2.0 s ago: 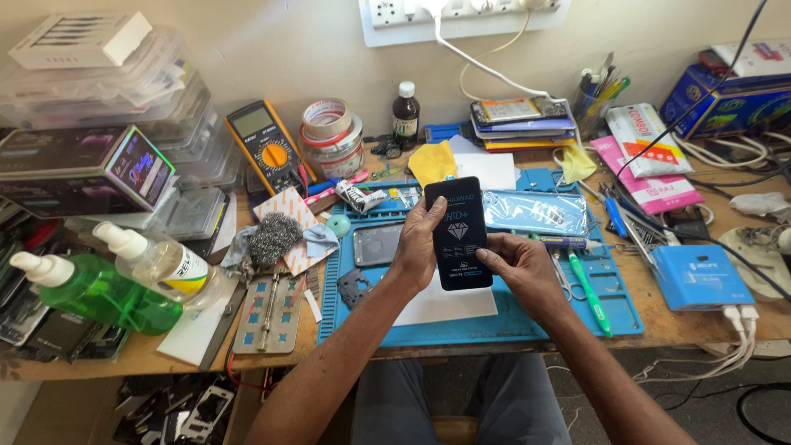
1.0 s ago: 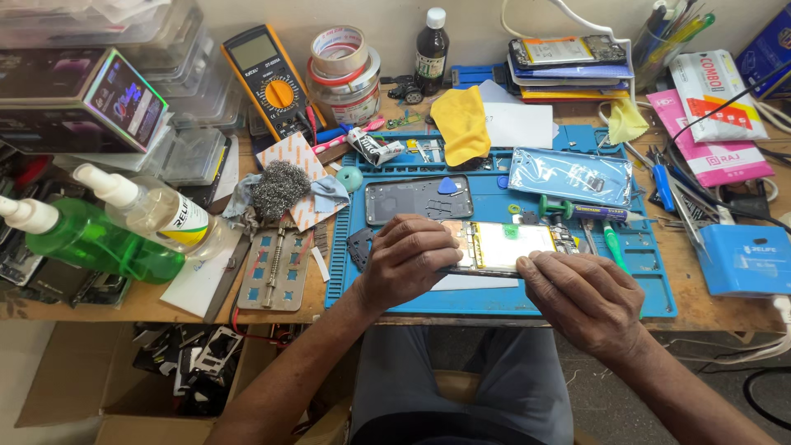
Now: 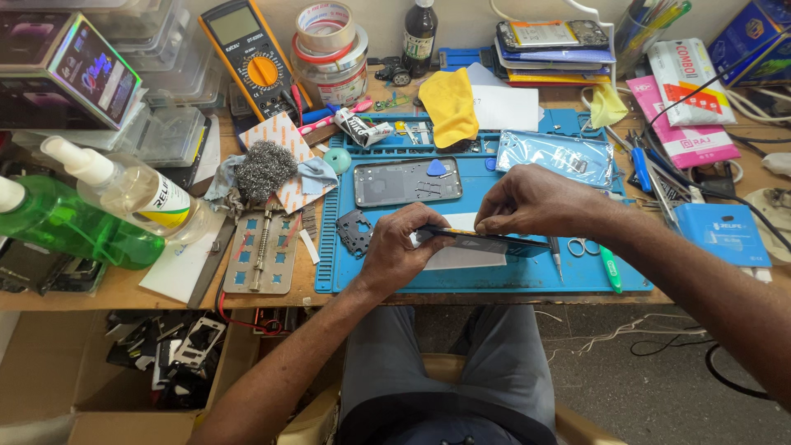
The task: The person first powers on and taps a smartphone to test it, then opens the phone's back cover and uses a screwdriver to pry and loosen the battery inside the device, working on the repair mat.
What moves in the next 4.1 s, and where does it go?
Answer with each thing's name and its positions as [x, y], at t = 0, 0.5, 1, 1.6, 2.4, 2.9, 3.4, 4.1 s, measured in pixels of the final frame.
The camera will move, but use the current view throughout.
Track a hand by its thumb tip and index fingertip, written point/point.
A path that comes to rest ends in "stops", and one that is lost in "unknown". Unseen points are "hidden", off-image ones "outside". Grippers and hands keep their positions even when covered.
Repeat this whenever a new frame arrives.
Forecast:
black smartphone with exposed battery: [482, 241] [482, 241] [483, 239] [483, 241] [481, 237] [490, 174] [480, 139] [470, 149]
left hand: [453, 242]/[447, 230] [452, 243]/[446, 229] [454, 243]/[448, 230] [453, 242]/[446, 227] [453, 239]/[445, 223] [451, 161]/[452, 147] [458, 101]/[466, 95] [462, 121]/[475, 108]
right hand: [480, 234]/[483, 230] [478, 233]/[482, 230] [479, 234]/[484, 229] [479, 233]/[481, 230] [481, 232]/[474, 220] [514, 187]/[504, 181] [495, 159]/[488, 149] [487, 171]/[482, 158]

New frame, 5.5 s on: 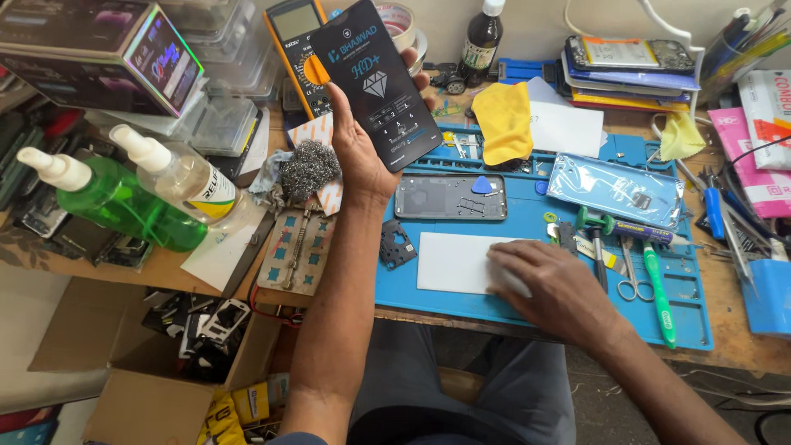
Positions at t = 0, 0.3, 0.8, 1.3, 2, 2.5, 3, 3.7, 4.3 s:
black smartphone with exposed battery: [374, 85] [372, 89] [418, 106] [457, 123] [488, 143] [482, 141] [457, 124] [475, 135] [484, 141]
yellow cleaning cloth: [503, 121] [503, 121] [500, 121] [469, 119] [428, 117] stops
left hand: [324, 90]/[376, 52] [321, 81]/[377, 44] [372, 85]/[430, 63] [414, 99]/[479, 96] [448, 117]/[499, 118] [441, 109]/[522, 116] [413, 99]/[480, 89] [433, 111]/[499, 107] [445, 113]/[512, 111]
right hand: [495, 291]/[493, 256] [503, 295]/[496, 267] [514, 135]/[506, 110] [539, 177]/[542, 146] [474, 229]/[476, 178] [495, 222]/[502, 174] [589, 179]/[594, 133] [497, 220]/[492, 182] [521, 208]/[534, 154]

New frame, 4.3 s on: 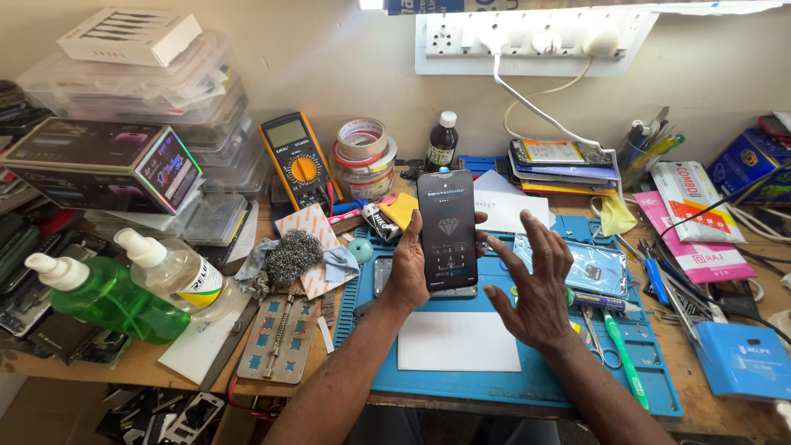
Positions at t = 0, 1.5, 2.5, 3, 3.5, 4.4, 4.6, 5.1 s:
right hand: [484, 286]/[489, 240] [460, 303]/[450, 266] [513, 268]/[506, 237] [522, 214]/[517, 189] [511, 229]/[510, 200] [509, 236]/[504, 206] [507, 240]/[501, 208] [490, 254]/[478, 229]

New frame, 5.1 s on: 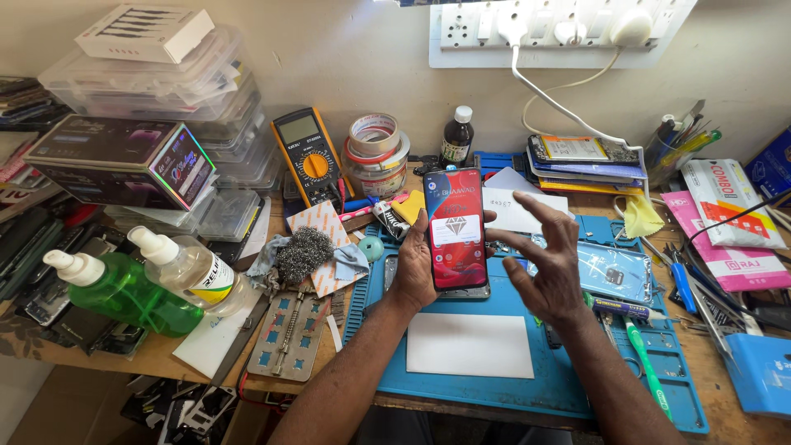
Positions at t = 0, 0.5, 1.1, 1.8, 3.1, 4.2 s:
left hand: [418, 207]/[475, 203] [416, 208]/[467, 208] [418, 215]/[456, 214] [420, 207]/[480, 207] [417, 209]/[471, 205] [418, 210]/[464, 209]
right hand: [503, 257]/[491, 231] [477, 281]/[463, 257] [461, 284]/[451, 255] [512, 254]/[496, 222] [485, 268]/[473, 233] [467, 276]/[459, 243]

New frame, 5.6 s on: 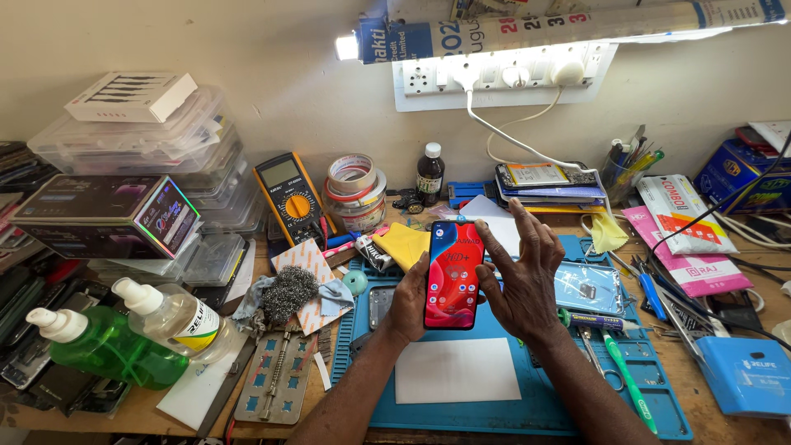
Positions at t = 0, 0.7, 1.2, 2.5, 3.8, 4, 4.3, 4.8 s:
black smartphone with exposed battery: [452, 274] [446, 268] [408, 248] [447, 265] [461, 370] [454, 375] stops
black plastic motherboard cover: [358, 346] [358, 346] [358, 346] [358, 346] [360, 376] [364, 372] [375, 384] [461, 349]
left hand: [421, 253]/[460, 250] [411, 246]/[457, 243] [370, 231]/[421, 217] [415, 238]/[419, 227] [371, 373]/[359, 329] [375, 392]/[357, 339] [381, 374]/[386, 331] [396, 396]/[404, 376]
right hand: [477, 268]/[477, 228] [461, 287]/[455, 253] [441, 325]/[433, 301] [463, 279]/[458, 272] [495, 415]/[459, 379] [488, 407]/[466, 380] [475, 385]/[461, 356] [480, 331]/[474, 311]

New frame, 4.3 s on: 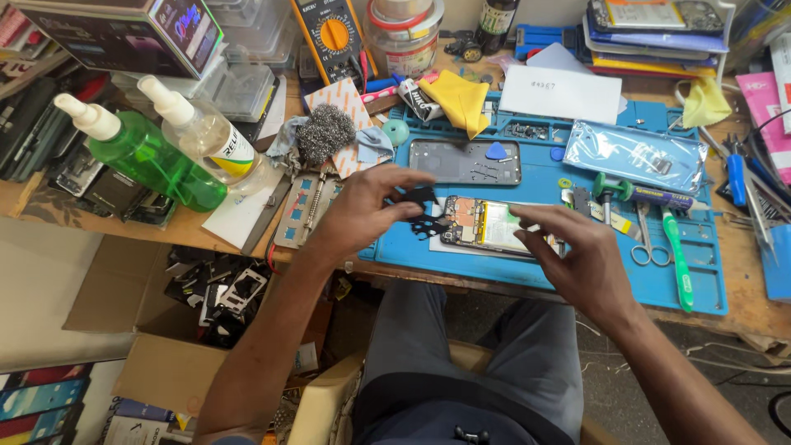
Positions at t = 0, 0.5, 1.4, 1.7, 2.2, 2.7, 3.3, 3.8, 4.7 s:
black plastic motherboard cover: [423, 210] [520, 196] [493, 201] [482, 207] [459, 217] stops
left hand: [421, 215]/[431, 174] [433, 238]/[445, 220] [420, 248]/[441, 233] [421, 241]/[438, 224] [446, 238]/[455, 185] [445, 243]/[451, 192] [447, 243]/[452, 195] [447, 245]/[455, 207] [442, 237]/[464, 212]
right hand: [520, 234]/[512, 205] [533, 187]/[530, 167] [512, 191]/[510, 175] [498, 200]/[494, 182] [475, 208]/[471, 192] [467, 223]/[465, 197] [475, 246]/[476, 202] [470, 260]/[476, 202] [492, 271]/[488, 234]

